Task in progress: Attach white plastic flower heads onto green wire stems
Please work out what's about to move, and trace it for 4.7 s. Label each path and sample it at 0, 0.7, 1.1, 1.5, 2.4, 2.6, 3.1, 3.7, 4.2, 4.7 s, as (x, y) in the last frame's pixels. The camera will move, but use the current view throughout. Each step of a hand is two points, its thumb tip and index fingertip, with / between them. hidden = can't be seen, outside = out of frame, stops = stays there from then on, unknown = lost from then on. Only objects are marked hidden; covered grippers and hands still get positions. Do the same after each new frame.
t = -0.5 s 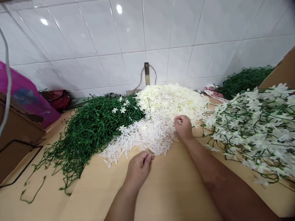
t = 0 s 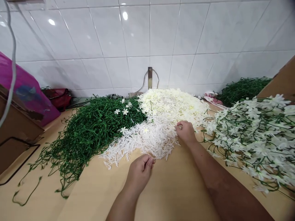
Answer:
small white plastic flower head: (178, 126) (156, 132) (142, 147) (141, 149) (139, 152) (141, 150) (140, 151) (140, 148) hidden hidden
left hand: (152, 158)/(153, 167) (149, 153)/(148, 151) (139, 148)/(139, 153) (140, 149)/(139, 152) (139, 149)/(138, 153) (142, 149)/(140, 152) (140, 149)/(140, 154) (141, 148)/(139, 153) (143, 149)/(145, 155) (142, 155)/(145, 157)
right hand: (176, 126)/(177, 126) (154, 133)/(156, 132) (142, 148)/(144, 147) (140, 150)/(143, 151) (138, 152)/(142, 152) (139, 150)/(143, 150) (140, 147)/(144, 152) (138, 151)/(143, 151) (155, 115)/(155, 115) (114, 133)/(114, 132)

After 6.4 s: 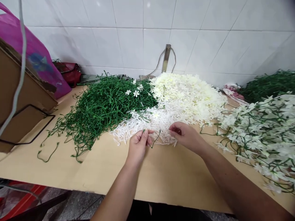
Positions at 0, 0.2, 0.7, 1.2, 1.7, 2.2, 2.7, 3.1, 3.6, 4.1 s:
green wire stem: (154, 141) (158, 153) (168, 149) stops
white plastic flower head with yellowish center: (156, 115) (156, 115) (155, 115) (152, 111) (167, 126) (172, 129) stops
left hand: (150, 130)/(154, 134) (158, 136)/(160, 139) (157, 120)/(157, 118) (157, 111)/(155, 112) (174, 124)/(168, 127) (175, 127)/(171, 133) (175, 124)/(172, 132) (173, 128)/(172, 129) (172, 129)/(174, 130) (171, 129)/(174, 130)
right hand: (170, 133)/(170, 133) (175, 134)/(175, 131) (180, 130)/(179, 129) (178, 129)/(179, 127) (179, 126)/(178, 127) (175, 132)/(176, 131) (179, 127)/(178, 131) stops

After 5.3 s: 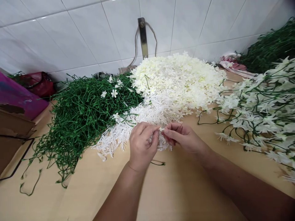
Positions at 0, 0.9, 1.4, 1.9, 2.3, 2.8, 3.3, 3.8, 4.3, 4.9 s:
left hand: (156, 131)/(160, 128) (157, 132)/(161, 128) (157, 132)/(162, 128) (158, 132)/(163, 129) (158, 132)/(163, 128) (158, 132)/(163, 129) (158, 132)/(162, 129) (158, 132)/(162, 129) (159, 132)/(163, 129) (164, 131)/(164, 134)
right hand: (163, 131)/(167, 139) (165, 129)/(168, 135) (166, 129)/(169, 135) (166, 129)/(171, 134) (166, 129)/(170, 135) (166, 129)/(170, 134) (165, 129)/(169, 133) (165, 129)/(170, 134) (167, 131)/(169, 132) (166, 136)/(167, 137)

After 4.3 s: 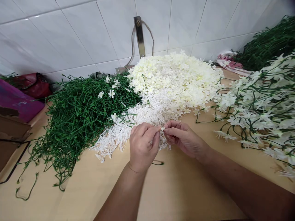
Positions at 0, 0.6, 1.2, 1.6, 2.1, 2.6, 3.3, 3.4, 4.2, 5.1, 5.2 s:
white plastic flower head with yellowish center: (163, 129) (160, 131) (159, 135) (162, 133) (159, 131) (151, 125) (152, 125) (152, 124) (154, 125) stops
cream plastic petal layer: hidden hidden hidden hidden hidden (186, 103) (185, 94) (183, 94) (156, 123) stops
left hand: (157, 132)/(161, 128) (162, 130)/(162, 133) (131, 121)/(130, 116) (165, 136)/(169, 127) (154, 132)/(161, 127) (151, 127)/(155, 126) (149, 126)/(152, 125) (149, 126)/(151, 125) (156, 127)/(154, 125) stops
right hand: (165, 130)/(167, 132) (164, 136)/(165, 136) (164, 136)/(166, 137) (167, 131)/(169, 131) (165, 129)/(168, 132) (187, 105)/(187, 104) (184, 92)/(186, 95) (182, 92)/(185, 96) (158, 126)/(161, 126) (162, 127)/(161, 128) (162, 127)/(161, 129)

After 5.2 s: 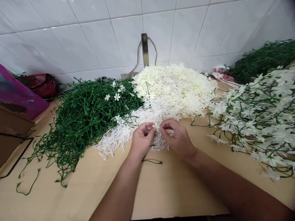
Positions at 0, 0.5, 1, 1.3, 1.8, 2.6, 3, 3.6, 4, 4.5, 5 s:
green wire stem: (149, 160) (149, 160) (149, 160) (149, 160) (149, 160) (149, 160) (149, 160) (149, 146) (149, 147) (147, 150) (149, 147)
white plastic flower head with yellowish center: (156, 126) (157, 127) (158, 126) (158, 127) (159, 127) (158, 130) (162, 130) (159, 134) (159, 133) (158, 136) (158, 133)
left hand: (158, 129)/(154, 125) (157, 129)/(156, 126) (158, 129)/(157, 125) (158, 130)/(157, 126) (158, 129)/(159, 124) (157, 128)/(155, 131) (154, 146)/(153, 146) (155, 135)/(154, 136) (156, 136)/(155, 135) (155, 137)/(155, 138) (156, 133)/(154, 135)
right hand: (163, 129)/(161, 130) (162, 129)/(161, 131) (163, 129)/(162, 131) (163, 129)/(161, 131) (161, 127)/(163, 128) (158, 132)/(159, 128) (161, 131)/(165, 132) (160, 135)/(162, 136) (159, 134)/(163, 135) (157, 138)/(161, 138) (157, 135)/(161, 136)

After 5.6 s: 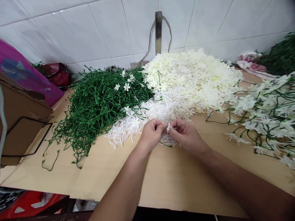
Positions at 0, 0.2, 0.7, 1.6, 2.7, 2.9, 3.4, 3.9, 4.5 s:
green wire stem: (161, 142) (161, 142) (162, 141) (163, 141) (164, 143) (168, 122) (165, 124) (130, 129) (139, 139)
white plastic flower head with yellowish center: (168, 128) (168, 128) (168, 126) (168, 124) (169, 127) (181, 122) (182, 123) (145, 134) (145, 163)
left hand: (167, 124)/(163, 129) (165, 124)/(163, 129) (166, 123)/(163, 128) (168, 122)/(163, 129) (168, 123)/(166, 129) (170, 127)/(171, 119) (157, 118)/(164, 120) (135, 114)/(133, 114) (149, 127)/(147, 130)
right hand: (168, 130)/(171, 131) (167, 130)/(170, 132) (166, 128)/(170, 130) (169, 126)/(172, 128) (167, 129)/(174, 128) (178, 119)/(182, 120) (177, 120)/(181, 121) (176, 141)/(175, 135) (171, 136)/(169, 126)

